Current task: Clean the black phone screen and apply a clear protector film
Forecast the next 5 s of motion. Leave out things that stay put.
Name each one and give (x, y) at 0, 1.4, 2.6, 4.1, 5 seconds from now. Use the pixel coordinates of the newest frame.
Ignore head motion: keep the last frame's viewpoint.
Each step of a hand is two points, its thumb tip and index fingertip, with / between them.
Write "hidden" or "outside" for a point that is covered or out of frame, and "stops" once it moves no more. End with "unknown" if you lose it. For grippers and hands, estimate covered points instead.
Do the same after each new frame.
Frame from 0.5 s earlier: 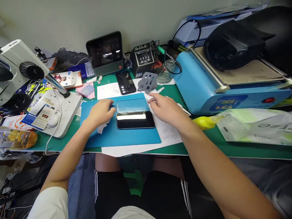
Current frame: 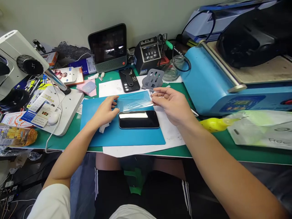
clear screen protector with black rim: (134, 101) (139, 101) (142, 119) stops
left hand: (116, 110)/(120, 98) (126, 120)/(129, 97) (127, 132)/(130, 112) (125, 114)/(133, 105) (132, 133)/(129, 109)
right hand: (150, 98)/(153, 90) (158, 99)/(156, 94) (149, 126)/(152, 110) (156, 120)/(159, 130) (149, 126)/(152, 103)

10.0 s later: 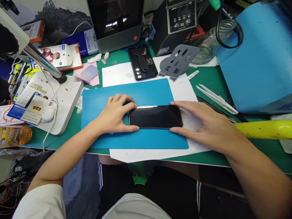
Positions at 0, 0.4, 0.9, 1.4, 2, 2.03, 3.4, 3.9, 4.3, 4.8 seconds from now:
right hand: (171, 126)/(170, 103) (170, 126)/(170, 102) (171, 125)/(173, 101) (171, 125)/(171, 101) (172, 125)/(173, 101) (172, 125)/(173, 101) (170, 126)/(173, 101) (170, 127)/(170, 103) (169, 129)/(170, 103) (169, 128)/(178, 98)

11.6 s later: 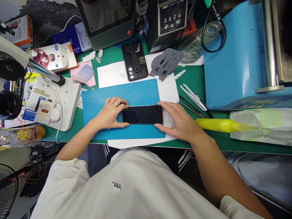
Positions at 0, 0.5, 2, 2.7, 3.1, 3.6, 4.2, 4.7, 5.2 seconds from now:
white cleaning cloth: hidden hidden hidden hidden (110, 121) (110, 121) (111, 119) (115, 117) (126, 115)
left hand: (129, 124)/(129, 110) (129, 124)/(129, 110) (129, 124)/(129, 109) (130, 125)/(130, 109) (117, 102)/(120, 103) (111, 100)/(112, 105) (112, 116)/(113, 113) (120, 119)/(120, 119) (135, 134)/(134, 119)
right hand: (155, 123)/(158, 101) (154, 123)/(156, 102) (155, 123)/(158, 101) (153, 124)/(154, 101) stops

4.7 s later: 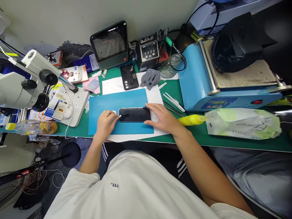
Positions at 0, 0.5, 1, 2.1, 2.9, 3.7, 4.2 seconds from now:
white cleaning cloth: (115, 115) (123, 114) (126, 114) (133, 115) (130, 113) (131, 112) (141, 110)
left hand: (118, 116)/(118, 117) (130, 129)/(129, 118) (135, 125)/(134, 116) (138, 127)/(140, 116) (133, 124)/(137, 113) (136, 123)/(138, 111) (147, 120)/(148, 110)
right hand: (144, 122)/(143, 104) (144, 123)/(143, 103) (144, 124)/(143, 104) (145, 124)/(143, 104) (162, 120)/(145, 104) stops

